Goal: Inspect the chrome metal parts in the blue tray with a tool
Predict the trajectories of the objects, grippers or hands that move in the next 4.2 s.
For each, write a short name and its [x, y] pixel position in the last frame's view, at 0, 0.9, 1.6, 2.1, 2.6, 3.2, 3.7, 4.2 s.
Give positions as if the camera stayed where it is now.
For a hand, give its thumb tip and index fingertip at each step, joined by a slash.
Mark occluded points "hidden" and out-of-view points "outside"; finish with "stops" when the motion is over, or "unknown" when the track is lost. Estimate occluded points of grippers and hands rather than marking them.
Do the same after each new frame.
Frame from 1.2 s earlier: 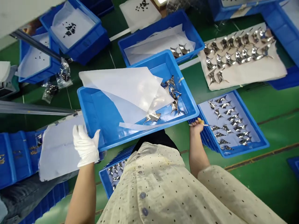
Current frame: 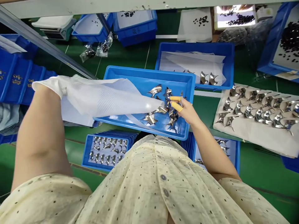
translucent white liner sheet: hidden [112, 97] [136, 92] [135, 93] [135, 92] [129, 91] stops
small pen-like tool: hidden [149, 69] [163, 82] [159, 84] [171, 90] [190, 99] [161, 97] [148, 107]
pointed chrome metal part: hidden hidden hidden hidden hidden [177, 110] [141, 106] [132, 104]

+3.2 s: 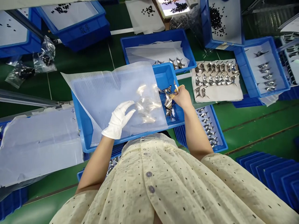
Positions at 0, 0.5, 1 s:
small pen-like tool: [176, 87] [165, 95] [152, 110]
pointed chrome metal part: [169, 101] [146, 112] [133, 114]
left hand: [134, 110]/[134, 104] [148, 120]/[146, 119] [135, 124]/[130, 125]
right hand: [172, 96]/[175, 91] [148, 114]/[155, 106] [136, 120]/[138, 117]

